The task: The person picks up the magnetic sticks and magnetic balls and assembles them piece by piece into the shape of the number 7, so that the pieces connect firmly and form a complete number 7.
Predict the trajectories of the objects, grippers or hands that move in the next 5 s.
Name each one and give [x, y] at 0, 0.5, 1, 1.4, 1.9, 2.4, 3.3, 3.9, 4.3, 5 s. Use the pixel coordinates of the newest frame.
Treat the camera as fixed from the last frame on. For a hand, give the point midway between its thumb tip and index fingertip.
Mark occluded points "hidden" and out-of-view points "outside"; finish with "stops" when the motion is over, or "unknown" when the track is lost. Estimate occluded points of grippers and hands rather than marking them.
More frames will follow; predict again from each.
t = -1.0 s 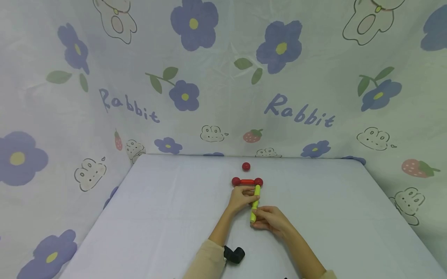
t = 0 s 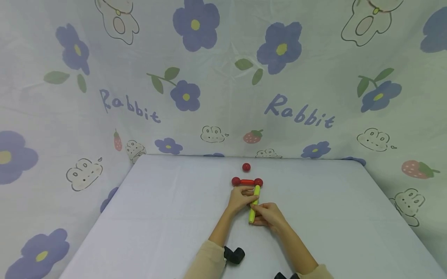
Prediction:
red magnetic ball: [247, 167] [247, 167] [247, 167] [247, 167] [247, 167] [247, 167] [247, 167] [244, 169] [246, 168] [261, 173]
right hand: [248, 210] [248, 210] [247, 208] [247, 208] [248, 206] [262, 179] [247, 168] [241, 168] [241, 168] [257, 173]

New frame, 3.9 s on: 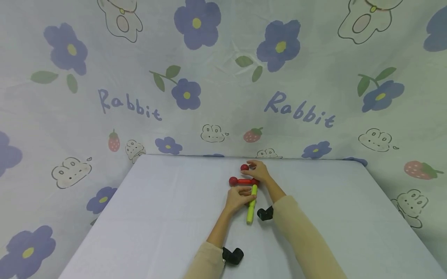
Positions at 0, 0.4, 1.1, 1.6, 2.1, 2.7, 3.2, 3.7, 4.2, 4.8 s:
red magnetic ball: [244, 168] [246, 168] [261, 173] [272, 186] [271, 206] [262, 219] [254, 223] [250, 221] stops
right hand: [241, 168] [241, 168] [257, 173] [268, 186] [267, 208] [258, 222] [249, 225] [244, 224] [245, 222] [247, 219]

